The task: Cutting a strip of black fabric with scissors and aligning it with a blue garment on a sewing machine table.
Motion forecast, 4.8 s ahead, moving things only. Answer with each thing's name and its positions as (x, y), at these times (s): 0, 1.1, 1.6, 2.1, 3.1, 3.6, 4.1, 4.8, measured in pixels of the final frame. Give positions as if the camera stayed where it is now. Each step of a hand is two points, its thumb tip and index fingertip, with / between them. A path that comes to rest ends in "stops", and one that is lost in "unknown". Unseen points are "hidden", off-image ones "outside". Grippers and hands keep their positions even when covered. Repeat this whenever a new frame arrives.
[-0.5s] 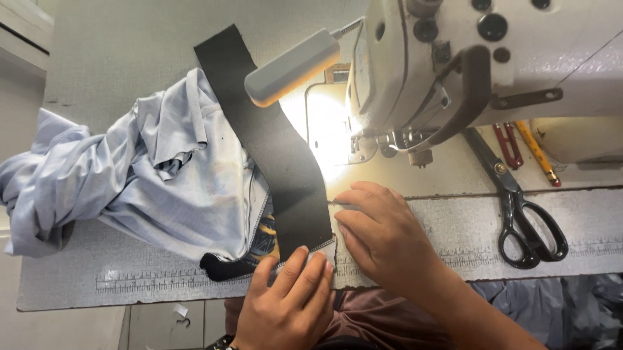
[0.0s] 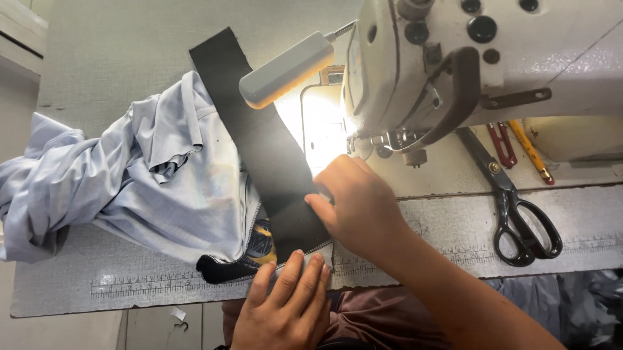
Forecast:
black fabric strip: (272, 154) (268, 167) (266, 167) (266, 168) (272, 162) (276, 162) (278, 163) (282, 164)
light blue garment: (151, 182) (154, 187) (151, 186) (151, 186) (156, 179) (160, 178) (162, 176) (169, 176)
left hand: (326, 294)/(326, 271) (323, 299)/(328, 274) (322, 298)/(327, 273) (322, 298)/(327, 270) (327, 301)/(329, 267) (325, 301)/(330, 268) (324, 277)/(321, 263) (328, 280)/(333, 276)
right hand: (311, 198)/(326, 195) (337, 209)/(347, 223) (340, 237)/(332, 234) (318, 241)/(324, 240) (328, 225)/(326, 215) (333, 220)/(321, 207) (328, 221)/(323, 214) (355, 224)/(334, 223)

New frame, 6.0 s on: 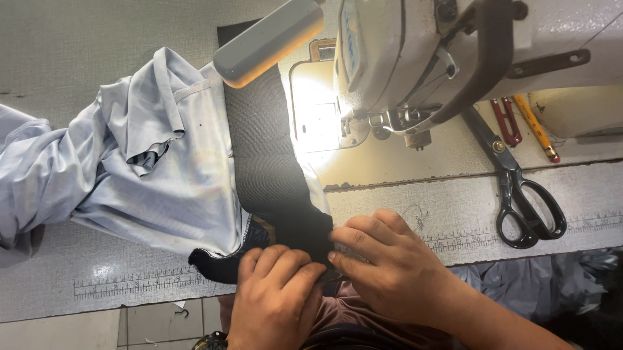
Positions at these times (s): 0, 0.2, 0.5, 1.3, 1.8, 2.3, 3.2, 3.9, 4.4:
black fabric strip: (264, 156) (264, 155) (265, 156) (268, 150) (267, 150) (267, 150) (267, 148) (278, 137) (275, 106)
light blue garment: (134, 170) (135, 170) (136, 171) (141, 169) (141, 169) (140, 170) (140, 168) (145, 173) (147, 163)
left hand: (321, 275)/(321, 269) (321, 272)/(317, 267) (321, 268)/(313, 267) (324, 264)/(315, 261) (320, 254)/(310, 257) (319, 256)/(309, 259) (315, 251)/(321, 231) (323, 249)/(332, 217) (327, 196)/(332, 161)
right hand: (344, 262)/(334, 258) (343, 260)/(337, 260) (349, 260)/(342, 263) (343, 297)/(337, 267) (341, 294)/(337, 267) (345, 290)/(335, 265) (337, 288)/(333, 269) (345, 283)/(339, 266) (355, 218)/(350, 207)

